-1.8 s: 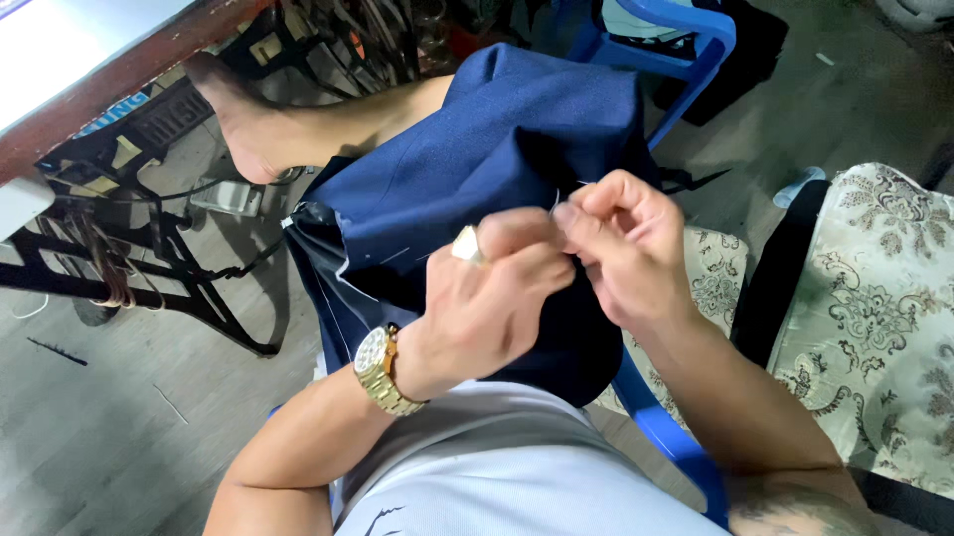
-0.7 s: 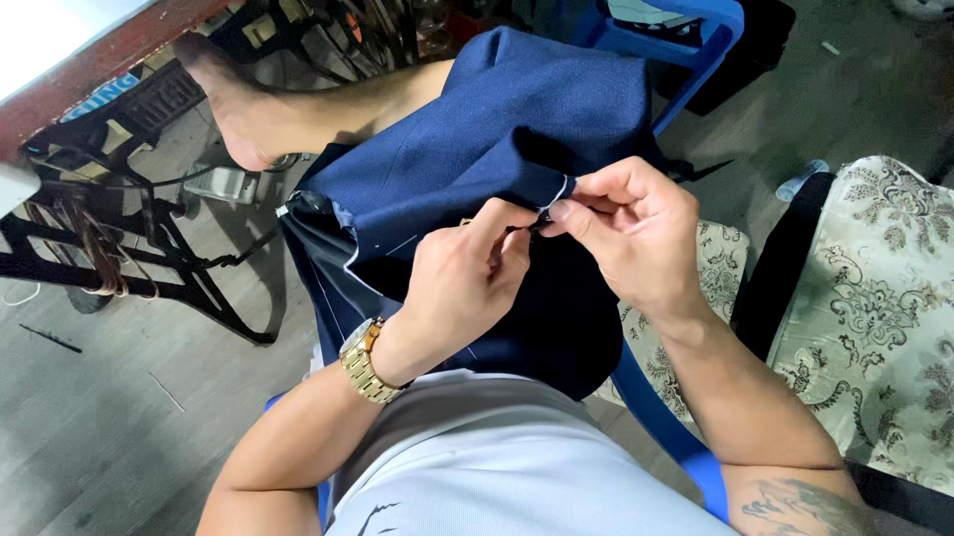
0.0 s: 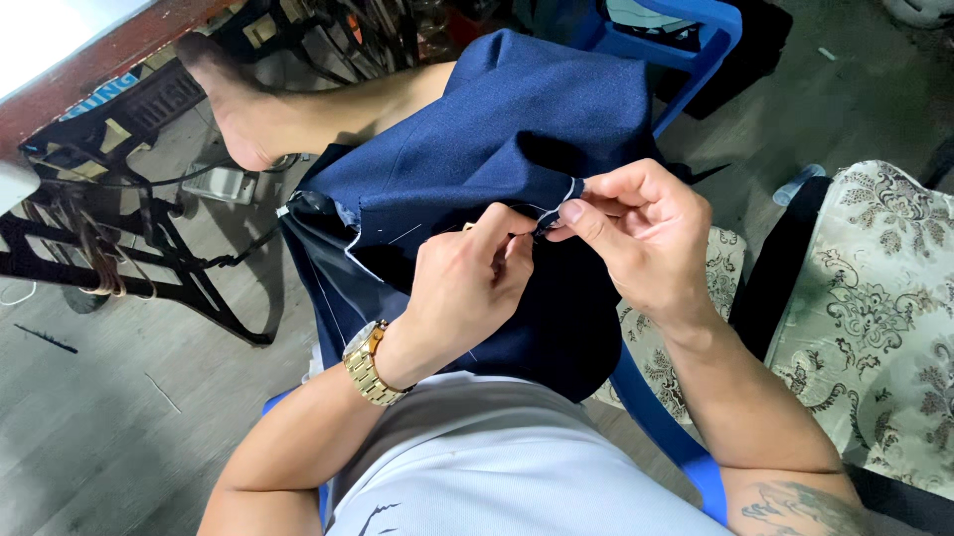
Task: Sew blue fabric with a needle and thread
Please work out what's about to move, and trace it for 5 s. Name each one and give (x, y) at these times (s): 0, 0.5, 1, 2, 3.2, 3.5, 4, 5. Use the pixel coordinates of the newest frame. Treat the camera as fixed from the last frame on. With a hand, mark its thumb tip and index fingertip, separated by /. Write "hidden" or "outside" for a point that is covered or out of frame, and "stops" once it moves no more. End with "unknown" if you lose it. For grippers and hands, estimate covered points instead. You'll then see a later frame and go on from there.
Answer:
navy blue fabric garment: (477, 201) (471, 202) (476, 199) (481, 203) (437, 197) (437, 197) (448, 188) (480, 195)
sewing needle with white thread: (538, 226) (544, 220) (548, 231) (497, 252) (515, 214) (514, 215) (525, 214) (516, 206)
left hand: (518, 240)/(528, 235) (523, 230)/(536, 229) (525, 240)/(541, 243) (487, 255)/(484, 293) (495, 235)/(504, 233) (496, 237)/(506, 231) (507, 229)/(521, 219) (489, 231)/(516, 211)
right hand: (571, 205)/(587, 194) (560, 213)/(587, 218) (571, 201)/(590, 202) (541, 156)/(566, 166) (536, 199)/(563, 194) (540, 200)/(566, 194) (536, 202)/(560, 191) (523, 206)/(538, 207)

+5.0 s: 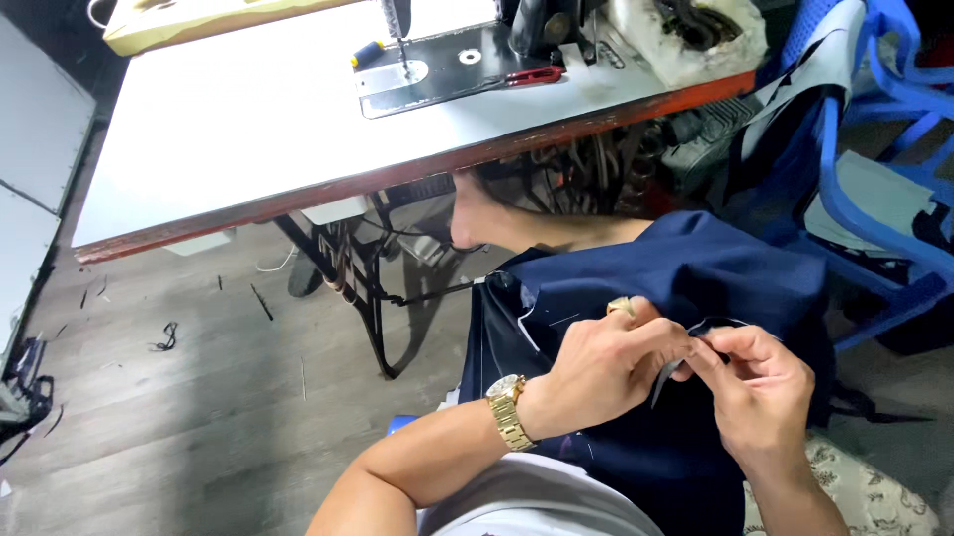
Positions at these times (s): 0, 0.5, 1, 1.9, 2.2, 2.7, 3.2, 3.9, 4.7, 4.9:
navy blue fabric garment: (656, 320) (648, 311) (652, 334) (628, 321) (627, 317) (637, 322) (643, 316) (642, 305) (643, 348) (630, 357)
sewing needle with white thread: (687, 338) (690, 339) (623, 390) (667, 360) (670, 355) (671, 359) (683, 348) (690, 344) (651, 260) (660, 279)
left hand: (655, 349)/(686, 341) (652, 354)/(686, 346) (585, 353)/(598, 366) (653, 365)/(663, 364) (655, 362)/(667, 361) (656, 360)/(663, 364) (672, 349)/(680, 346) (670, 348)/(694, 367) (656, 261)/(667, 266) (660, 280)/(673, 271)
right hand: (688, 343)/(702, 350) (688, 346)/(706, 359) (700, 334)/(726, 351) (684, 353)/(707, 345) (682, 358)/(707, 355) (691, 346)/(709, 348) (697, 344)/(720, 356) (687, 351)/(716, 382) (779, 323)/(803, 353) (750, 334)/(779, 347)

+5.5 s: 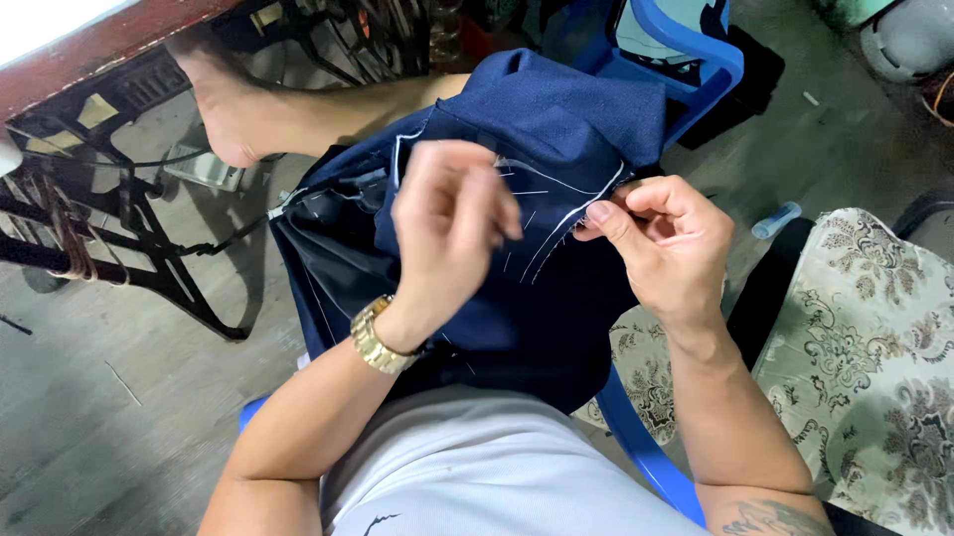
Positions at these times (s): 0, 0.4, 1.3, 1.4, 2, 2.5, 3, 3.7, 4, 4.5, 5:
navy blue fabric garment: (499, 253) (474, 213) (482, 210) (483, 208) (481, 209) (490, 236) (468, 210) (464, 220) (460, 219) (466, 226) (474, 209)
sewing needle with white thread: (499, 162) (578, 226) (577, 234) (581, 233) (587, 234) (451, 236) (537, 231) (544, 235) (550, 233) (547, 250) (551, 240)
left hand: (482, 168)/(492, 159) (559, 240)/(575, 230) (566, 229)/(567, 235) (567, 231)/(565, 232) (568, 250)/(598, 250) (392, 211)/(398, 224) (519, 244)/(532, 233) (524, 251)/(536, 252) (533, 246)/(545, 245) (538, 257)/(546, 260) (543, 248)/(546, 239)
right hand: (599, 206)/(623, 213) (596, 215)/(625, 217) (593, 221)/(617, 229) (598, 217)/(622, 225) (580, 225)/(611, 246) (586, 203)/(623, 220) (561, 224)/(585, 220) (565, 220)/(592, 230) stops

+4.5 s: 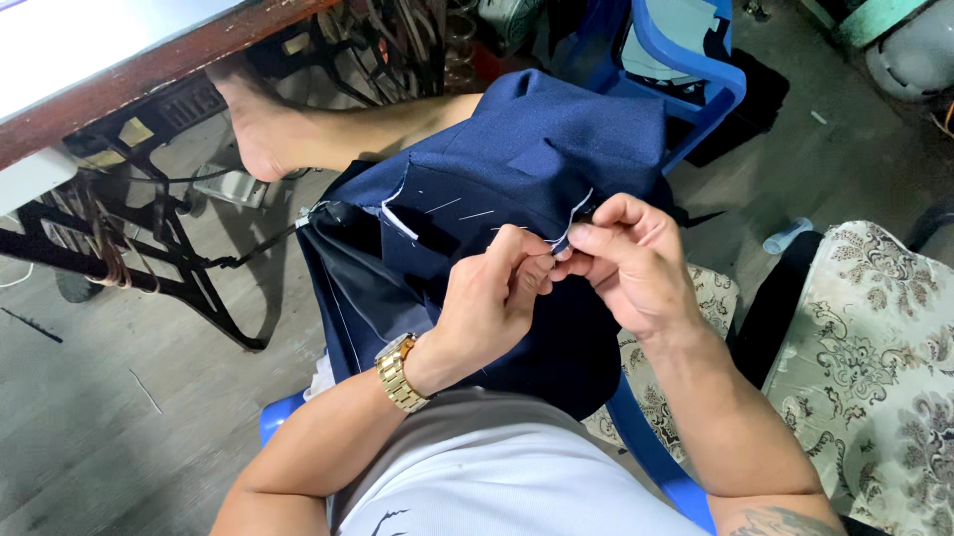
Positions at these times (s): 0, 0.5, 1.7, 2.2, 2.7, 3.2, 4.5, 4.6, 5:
navy blue fabric garment: (477, 231) (484, 214) (500, 272) (507, 270) (470, 220) (469, 217) (485, 211) (483, 224) (477, 225)
sewing needle with white thread: (553, 252) (556, 240) (530, 148) (533, 191) (572, 224) (575, 221) (556, 246) (547, 263) (563, 240)
left hand: (545, 258)/(552, 261) (548, 249)/(551, 240) (523, 149)/(533, 140) (523, 196)/(536, 187) (557, 236)/(571, 221) (558, 230)/(572, 223) (542, 245)/(549, 246) (542, 259)/(547, 263) (552, 257)/(565, 249)
right hand: (572, 232)/(590, 229) (569, 228)/(595, 232) (592, 194)/(616, 193) (598, 197)/(621, 192) (595, 205)/(612, 209) (596, 204)/(616, 204) (598, 216)/(626, 229) (598, 213)/(627, 225) (603, 208)/(627, 218)

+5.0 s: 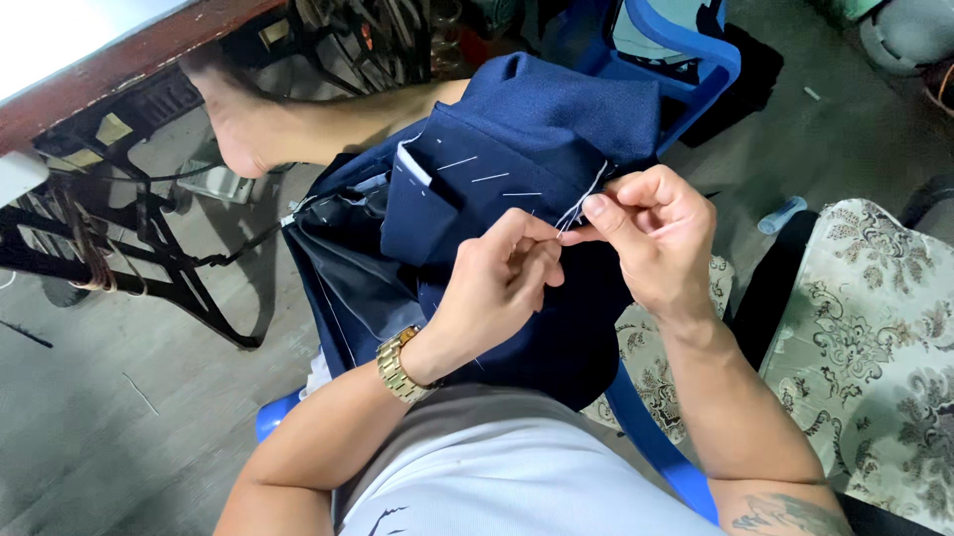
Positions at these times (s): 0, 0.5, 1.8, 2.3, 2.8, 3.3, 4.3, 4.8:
navy blue fabric garment: (470, 220) (467, 218) (468, 219) (458, 220) (472, 213) (509, 248) (486, 257) (469, 182)
sewing needle with white thread: (559, 234) (560, 234) (561, 241) (576, 231) (528, 253) (496, 187) (471, 65) hidden
left hand: (548, 251)/(561, 243) (547, 241)/(558, 239) (544, 244)/(550, 242) (547, 226)/(573, 236) (513, 253)/(525, 253) (483, 199)/(500, 200) (455, 71)/(474, 79) unknown
right hand: (599, 199)/(624, 209) (596, 207)/(622, 215) (583, 215)/(610, 211) (568, 232)/(602, 250) (592, 207)/(626, 215) (579, 214)/(599, 208) (514, 146)/(520, 129) (520, 64)/(522, 39)

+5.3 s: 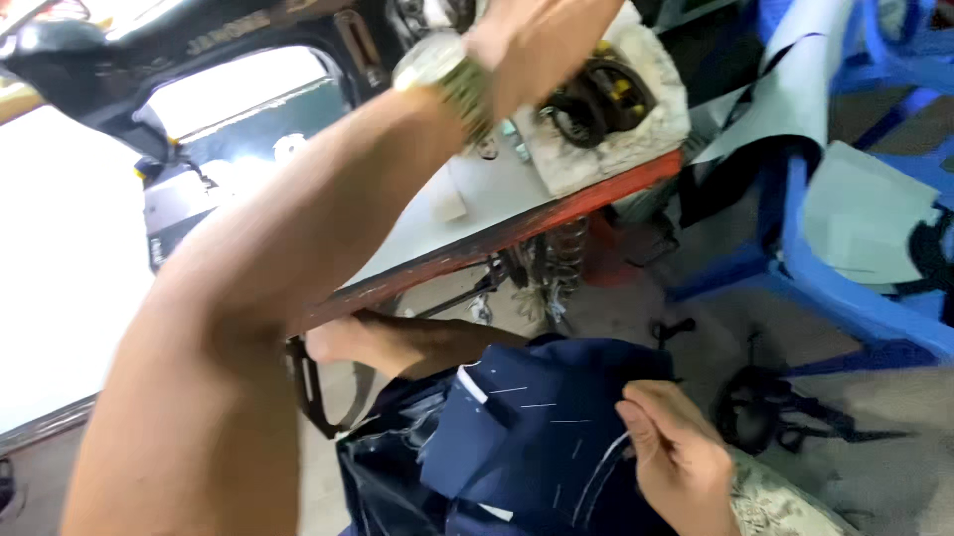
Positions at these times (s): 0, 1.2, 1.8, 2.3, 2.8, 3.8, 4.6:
navy blue fabric garment: (522, 447) (500, 523) (500, 523) (500, 523) (500, 523) outside outside
sewing needle with white thread: hidden (581, 462) (615, 488) (646, 509) hidden hidden hidden
red thread snips: hidden (503, 463) (428, 514) outside outside outside outside
left hand: (538, 28)/(559, 43) (504, 429)/(522, 416) (475, 462)/(509, 454) (480, 504)/(488, 491) unknown
right hand: (629, 415)/(625, 396) (591, 479)/(590, 466) (626, 500)/(628, 505) (668, 518)/(666, 522) (822, 479)/(838, 435) unknown

